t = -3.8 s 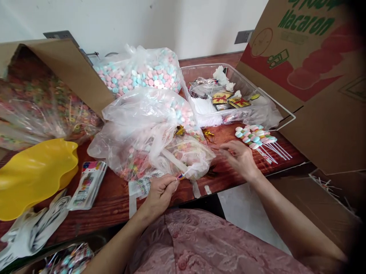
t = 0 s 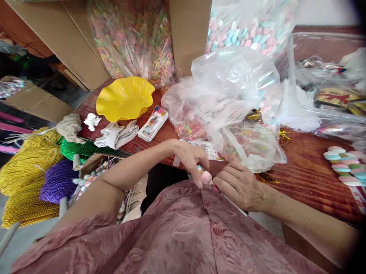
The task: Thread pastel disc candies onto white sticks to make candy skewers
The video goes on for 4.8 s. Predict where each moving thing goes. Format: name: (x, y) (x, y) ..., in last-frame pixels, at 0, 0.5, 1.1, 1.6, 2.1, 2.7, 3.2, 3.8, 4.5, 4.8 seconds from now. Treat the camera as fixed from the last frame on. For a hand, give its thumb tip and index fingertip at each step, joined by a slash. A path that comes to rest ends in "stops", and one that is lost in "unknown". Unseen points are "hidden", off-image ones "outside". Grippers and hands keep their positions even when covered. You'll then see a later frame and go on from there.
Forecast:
wrapped pastel candy skewer: (205, 177) (223, 145) (219, 152) (200, 159) (127, 174) hidden hidden hidden hidden hidden
pastel candy skewer: hidden hidden hidden hidden hidden outside (325, 168) (267, 160) (231, 164) (229, 166)
gold twist tie: hidden (229, 140) (221, 139) (207, 160) hidden hidden hidden hidden hidden hidden
left hand: (201, 186)/(207, 176) (218, 174)/(219, 175) (227, 163)/(228, 158) (195, 158)/(203, 155) (131, 171)/(133, 169) (205, 151)/(209, 153) (205, 151)/(206, 154) (200, 149)/(200, 153) stops
right hand: (218, 186)/(213, 187) (231, 143)/(229, 149) (231, 149)/(224, 152) (205, 165)/(204, 165) (222, 174)/(220, 180) outside unknown

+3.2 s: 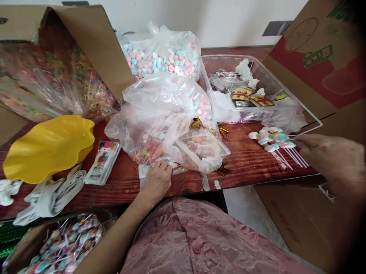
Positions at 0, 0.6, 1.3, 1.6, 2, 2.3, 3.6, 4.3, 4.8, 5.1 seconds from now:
pastel candy skewer: (250, 149) (211, 163) (191, 174) (190, 176) (188, 178) (185, 175) (174, 179) (171, 173) (168, 174) (168, 178)
clear printed candy wrapper: (150, 168) (150, 168) (151, 174) (154, 173) (159, 171) (159, 170) hidden (150, 176) (142, 178) (142, 185)
left hand: (166, 171)/(169, 172) (161, 170)/(164, 173) (161, 168)/(161, 173) (161, 168)/(162, 172) (165, 170)/(163, 176) (167, 172)/(167, 176) unknown

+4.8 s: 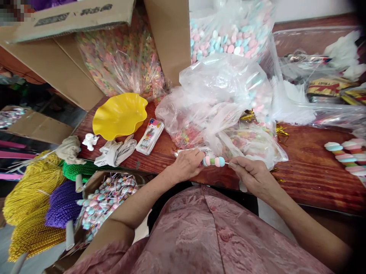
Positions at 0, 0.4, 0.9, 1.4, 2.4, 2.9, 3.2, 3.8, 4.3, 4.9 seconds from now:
pastel candy skewer: (208, 161) (208, 165) (213, 165) (197, 151) (200, 150) (196, 149) (196, 148) (193, 152) (198, 153) (194, 151)
clear printed candy wrapper: (192, 156) (194, 161) (178, 149) (169, 131) (176, 129) (177, 128) (177, 134) (178, 136) (182, 140) (183, 140)
left hand: (203, 165)/(201, 163) (211, 175)/(206, 169) (218, 181)/(222, 149) (179, 135)/(186, 127) (188, 124)/(189, 139) (189, 127)/(194, 136) (182, 122)/(187, 135) (189, 129)/(192, 140) (193, 138)/(196, 143) (183, 128)/(185, 133)
right hand: (232, 165)/(231, 172) (238, 169)/(230, 171) (228, 173)/(228, 183) (220, 166)/(216, 171) (217, 166)/(212, 167) (209, 166)/(205, 170) (214, 168)/(207, 164) (208, 175)/(200, 168) (210, 165)/(206, 169) (211, 166)/(206, 165)

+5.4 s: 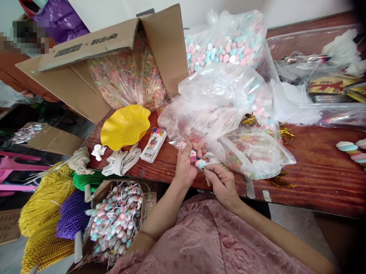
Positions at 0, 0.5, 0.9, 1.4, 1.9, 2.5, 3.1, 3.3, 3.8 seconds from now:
pastel candy skewer: (194, 158) (196, 157) (201, 150) (200, 152) (195, 156) (198, 158) (201, 161) (204, 165) (205, 176)
clear printed candy wrapper: (185, 149) (187, 151) (194, 142) (192, 144) (188, 151) (192, 155) (197, 160) (202, 165) (204, 182)
left hand: (190, 140)/(195, 150) (180, 137)/(189, 146) (197, 152)/(197, 148) (198, 160)/(200, 168) (200, 169)/(201, 176) (204, 172)/(204, 180) (207, 169)/(205, 180) (209, 172)/(209, 184) (211, 164)/(213, 168)
right hand: (206, 170)/(206, 178) (211, 169)/(209, 174) (214, 164)/(211, 168) (214, 167)/(210, 168) (211, 168)/(208, 170) (210, 168)/(206, 171) (223, 168)/(213, 168) (221, 163)/(214, 168) (218, 149)/(214, 152)

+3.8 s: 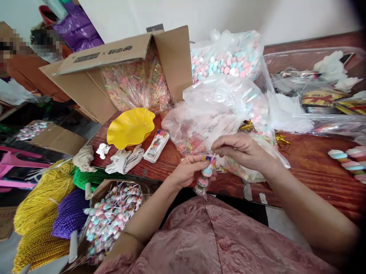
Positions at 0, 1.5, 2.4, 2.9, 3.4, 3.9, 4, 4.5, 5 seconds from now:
pastel candy skewer: (206, 174) (218, 170) (226, 179) (221, 176) (212, 166) (214, 172) (215, 173) (225, 174) (223, 175)
clear printed candy wrapper: (204, 179) (218, 171) (224, 182) (219, 179) (211, 166) (213, 174) (214, 175) (223, 176) (221, 177)
gold twist tie: hidden hidden (285, 143) (291, 164) (215, 164) (220, 166) (221, 167) (233, 171) (291, 163)
left hand: (212, 162)/(213, 168) (219, 176)/(219, 179) (233, 174)/(231, 177) (229, 168)/(228, 171) (213, 168)/(218, 173) (219, 167)/(221, 171) (220, 167)/(222, 172) (233, 172)/(235, 173) (229, 169)/(231, 173)
right hand: (218, 149)/(214, 152) (224, 172)/(224, 178) (291, 147)/(287, 150) (286, 164)/(282, 162) (220, 167)/(212, 164) (223, 170)/(224, 155) (226, 170)/(227, 156) (241, 171)/(245, 161) (294, 163)/(296, 160)

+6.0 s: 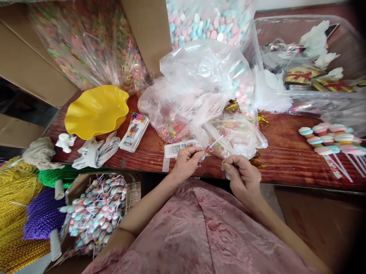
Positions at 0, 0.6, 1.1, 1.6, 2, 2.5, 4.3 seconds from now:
pastel candy skewer: (202, 157) (204, 157) (206, 155) (211, 158) (197, 179) (192, 192) (70, 212)
clear printed candy wrapper: (201, 158) (203, 158) (206, 155) (211, 158) (194, 181) (187, 191) (67, 212)
gold twist tie: (218, 158) (204, 150) (205, 151) (212, 156) (206, 171) (205, 198) hidden
left hand: (206, 153)/(207, 154) (206, 155)/(209, 159) (207, 155)/(209, 160) (211, 159)/(211, 167) (208, 180)/(206, 179) (202, 203)/(205, 198) (120, 180)/(120, 183)
right hand: (222, 164)/(220, 167) (209, 159)/(205, 147) (211, 159)/(211, 159) (210, 164)/(210, 165) (217, 179)/(211, 183) (212, 197)/(207, 196) (208, 175)/(207, 180)

